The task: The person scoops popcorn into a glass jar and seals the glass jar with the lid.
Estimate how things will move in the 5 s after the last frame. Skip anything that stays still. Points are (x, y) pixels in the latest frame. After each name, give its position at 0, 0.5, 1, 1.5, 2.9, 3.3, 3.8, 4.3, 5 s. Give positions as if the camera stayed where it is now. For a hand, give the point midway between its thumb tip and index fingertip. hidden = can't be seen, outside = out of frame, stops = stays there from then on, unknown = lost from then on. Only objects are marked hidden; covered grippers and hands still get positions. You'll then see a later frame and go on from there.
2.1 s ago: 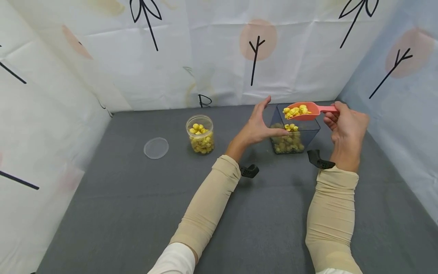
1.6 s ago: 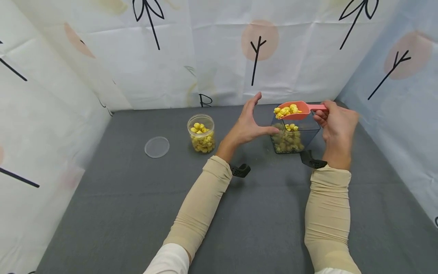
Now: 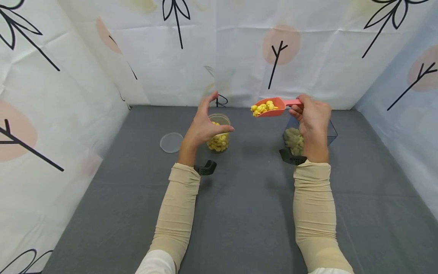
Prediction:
pink plastic scoop: (276, 107) (260, 109) (244, 113) (234, 115) (230, 114) (239, 108) (256, 104) (278, 104) (304, 103)
left hand: (225, 109) (220, 116) (218, 116) (218, 116) (218, 116) (220, 116) (222, 117) (223, 116) (223, 110)
right hand: (298, 96) (281, 97) (264, 99) (254, 99) (248, 94) (262, 92) (282, 92) (306, 96) (336, 96)

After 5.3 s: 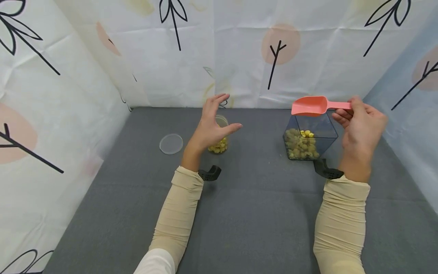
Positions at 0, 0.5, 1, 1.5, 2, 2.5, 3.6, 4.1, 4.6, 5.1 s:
pink plastic scoop: (315, 106) (329, 107) (323, 116) (318, 123) (315, 125) (311, 129) (310, 133) (309, 134) (310, 133) (315, 129)
left hand: (234, 109) (275, 109) (304, 117) (309, 121) stops
right hand: (349, 98) (364, 98) (352, 101) (336, 104) (324, 108) (320, 114) (322, 118) (324, 119) (327, 117) (337, 114)

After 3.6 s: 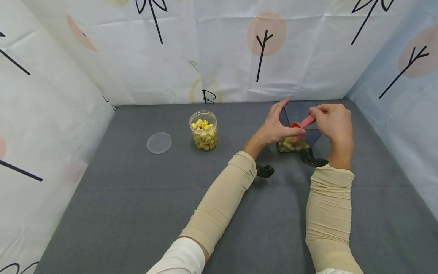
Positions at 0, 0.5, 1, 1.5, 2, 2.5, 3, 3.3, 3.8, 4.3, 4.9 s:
pink plastic scoop: (300, 126) (299, 127) (299, 126) (304, 122) (309, 120) (315, 117) (320, 113) (318, 110) (314, 107) (305, 106) (291, 105)
right hand: (311, 110) (313, 111) (316, 109) (326, 105) (334, 105) (342, 106) (348, 103) (348, 101) (344, 98) (333, 96) (317, 97)

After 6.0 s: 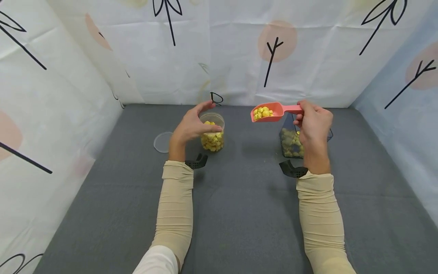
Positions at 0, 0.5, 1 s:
pink plastic scoop: (275, 112) (265, 109) (250, 111)
right hand: (300, 101) (289, 96) (272, 98)

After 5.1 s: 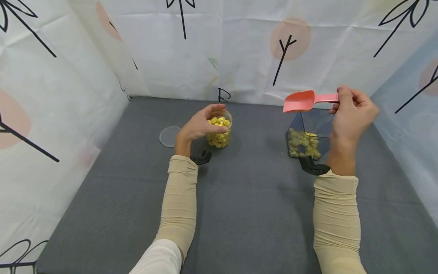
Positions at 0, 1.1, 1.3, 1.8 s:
pink plastic scoop: (305, 100) (322, 118) (319, 123) (315, 127)
right hand: (341, 86) (356, 102) (347, 108) (338, 111)

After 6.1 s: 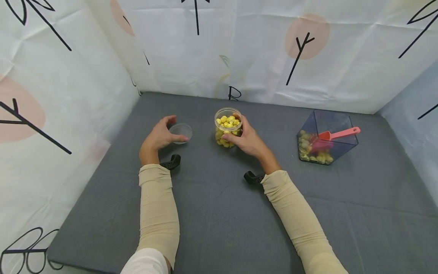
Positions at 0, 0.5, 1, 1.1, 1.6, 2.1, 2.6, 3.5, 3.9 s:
clear round lid: (181, 134) (181, 133) (178, 125) (176, 122) (177, 112) (193, 113) (199, 113) (202, 112) (202, 111)
left hand: (180, 127) (181, 130) (177, 121) (175, 117) (174, 108) (192, 108) (198, 108) stops

